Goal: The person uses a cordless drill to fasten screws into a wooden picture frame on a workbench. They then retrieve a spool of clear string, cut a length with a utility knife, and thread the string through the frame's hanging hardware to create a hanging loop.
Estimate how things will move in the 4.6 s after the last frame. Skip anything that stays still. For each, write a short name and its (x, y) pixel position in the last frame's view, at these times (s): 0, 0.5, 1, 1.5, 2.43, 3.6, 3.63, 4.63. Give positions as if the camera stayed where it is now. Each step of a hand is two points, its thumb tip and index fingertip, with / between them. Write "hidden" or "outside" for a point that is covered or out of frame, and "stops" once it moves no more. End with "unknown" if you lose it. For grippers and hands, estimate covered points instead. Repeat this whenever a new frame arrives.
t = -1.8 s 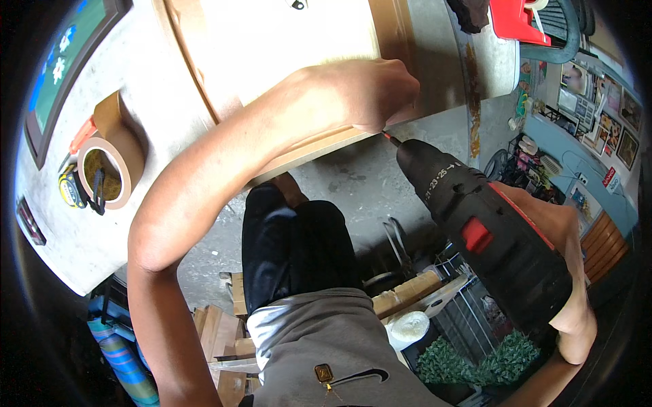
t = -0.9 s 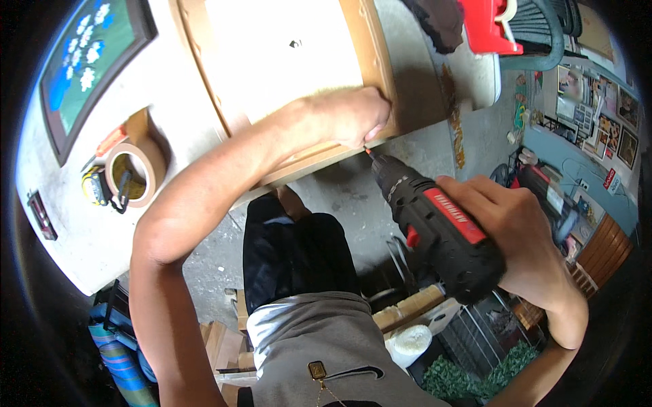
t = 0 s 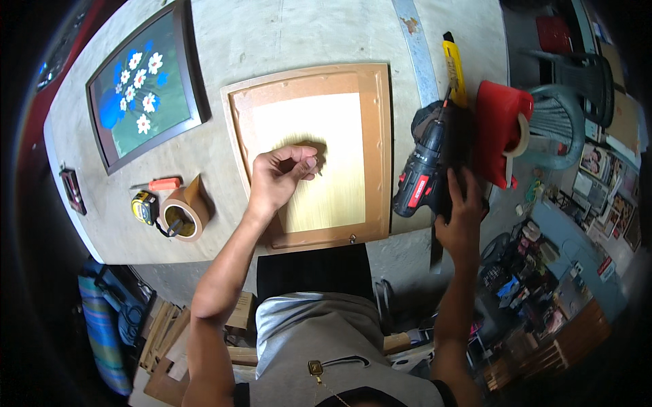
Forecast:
black and red cordless drill: (426, 178) (427, 175) (427, 175) (419, 180) (455, 147) (451, 77) (449, 74) (430, 56)
small metal hanger with screw: (316, 163) (288, 163) (343, 165) (330, 76) (339, 73) stops
left hand: (313, 160)/(315, 155) (284, 167)/(283, 162) (337, 177)/(333, 169) (321, 82)/(320, 76) (331, 76)/(327, 72) (338, 78)/(332, 73) (340, 78)/(332, 75) (343, 81)/(335, 69)
right hand: (449, 209)/(453, 165) (326, 198)/(318, 189) (346, 175)/(369, 130) (431, 218)/(438, 180) (453, 200)/(456, 169) (462, 100)/(435, 53) (459, 98)/(432, 50) (444, 92)/(425, 50)

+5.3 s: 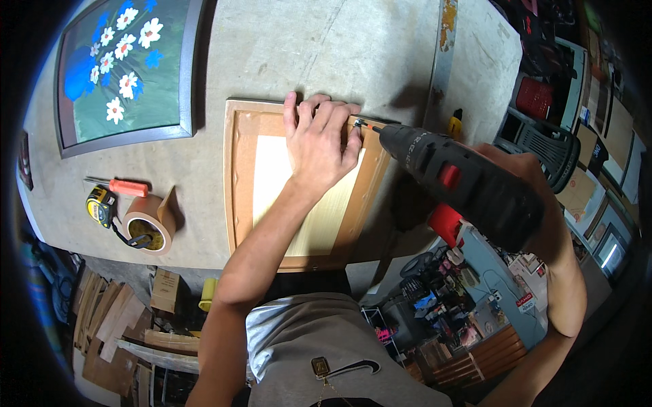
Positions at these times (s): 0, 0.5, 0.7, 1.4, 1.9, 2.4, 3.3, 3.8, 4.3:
black and red cordless drill: (464, 183) (463, 196) (515, 159) (451, 90) (451, 90) (451, 90) hidden hidden hidden
light wooden picture frame: (304, 191) (303, 184) (299, 195) (312, 202) stops
small metal hanger with screw: (358, 123) (355, 118) (363, 142) (363, 142) hidden hidden hidden hidden hidden
yellow and black tape measure: (101, 205) (101, 205) (101, 205) (102, 195) (91, 226) (91, 226) hidden hidden hidden
left hand: (355, 131)/(353, 112) (356, 125)/(353, 104) (339, 151)/(317, 118) (106, 197)/(95, 175) (207, 254)/(183, 238) (383, 297)/(395, 292) (422, 163)/(421, 157) (424, 162)/(418, 156) (465, 203)/(456, 205)
right hand: (464, 213)/(454, 164) (475, 222)/(465, 166) (505, 170)/(517, 119) (411, 179)/(422, 154) (290, 290)/(296, 285) (303, 309)/(303, 306) (334, 299)/(329, 296) (353, 292)/(347, 289) (374, 285)/(372, 282)

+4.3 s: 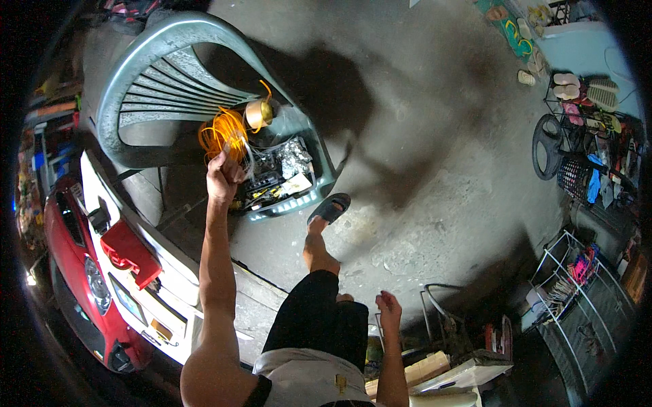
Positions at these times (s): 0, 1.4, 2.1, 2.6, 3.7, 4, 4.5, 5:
coil of clear string: (239, 161) (629, 276) hidden hidden (630, 270) (627, 259) stops
right hand: (377, 298)/(381, 292) (621, 283)/(628, 276) unknown

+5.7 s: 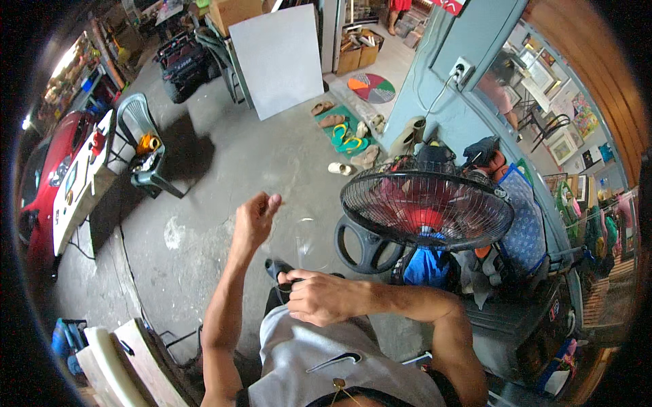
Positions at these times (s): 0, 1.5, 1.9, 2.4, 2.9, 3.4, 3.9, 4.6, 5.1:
coil of clear string: (285, 226) (119, 190) (94, 198) (65, 208) (59, 226) (46, 242) (41, 234) (40, 232) (32, 219)
left hand: (280, 196)/(273, 209) (106, 177)/(112, 189) (78, 188)/(85, 198) (50, 210)/(56, 214) (48, 221)/(52, 227) (36, 241)/(41, 245) (32, 236)/(36, 240) (34, 234)/(37, 237) unknown
right hand: (296, 314)/(301, 308) (209, 264)/(213, 263) (172, 215)/(178, 212) (129, 185)/(131, 183) (111, 163)/(112, 161) (92, 146)/(95, 145) (68, 167)/(70, 170) (41, 201)/(42, 198) (36, 214)/(37, 214)

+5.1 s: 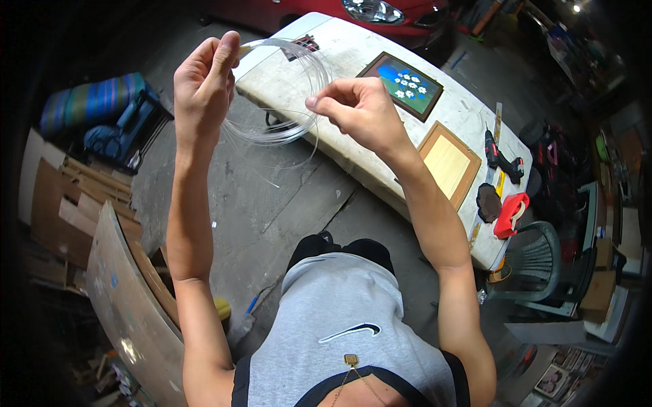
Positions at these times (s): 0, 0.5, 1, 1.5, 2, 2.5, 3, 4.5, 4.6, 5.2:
coil of clear string: (275, 92) (281, 66) (352, 57) (412, 65) (433, 73) (415, 66) (317, 55) (348, 124) stops
left hand: (232, 41)/(242, 65) (265, 15)/(263, 37) outside/(328, 20) outside/(396, 15) (429, 16)/(421, 33) (412, 17)/(401, 32) (300, 16)/(293, 27) (459, 187)/(454, 155) (461, 193)/(456, 167) (431, 144)/(431, 153)
right hand: (316, 105)/(317, 108) (380, 60)/(365, 50) (418, 75)/(416, 60) (467, 79)/(470, 80) (507, 116)/(506, 87) (543, 107)/(520, 91) (541, 225)/(531, 228) (499, 169)/(487, 169) (498, 168)/(486, 169) (503, 171)/(499, 175)

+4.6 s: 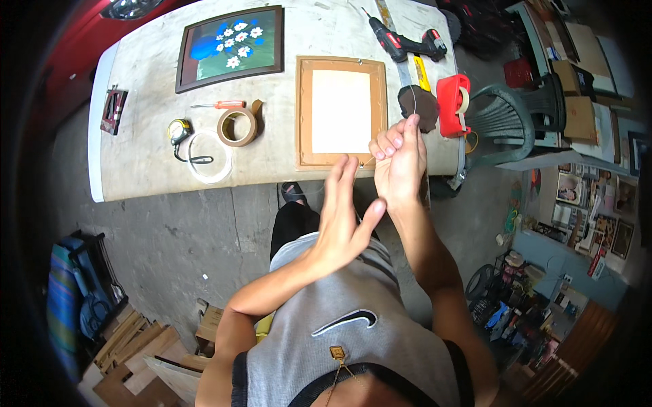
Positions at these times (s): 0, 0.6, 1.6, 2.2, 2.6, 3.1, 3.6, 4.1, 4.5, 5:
yellow utility knife: (421, 72) (421, 72) (421, 72) (421, 72) (421, 69) (422, 65) (235, 76) (185, 101) (210, 66) (233, 61)
left hand: (379, 205)/(353, 163) (306, 109)/(313, 118) (333, 160)/(344, 170) (344, 186)/(345, 184) (289, 138)/(285, 140) (169, 43)/(165, 61) (123, 111)/(132, 126) (149, 149)/(155, 117) (165, 107)/(191, 95) (206, 107)/(215, 112)
right hand: (418, 116)/(401, 129) (424, 85)/(421, 97) (401, 51)/(401, 59) (354, 68)/(356, 67) (398, 46)/(391, 43) (420, 72)/(427, 72) (226, 96)/(225, 81) (184, 130)/(184, 114) (208, 91)/(216, 73) (222, 82)/(230, 67)

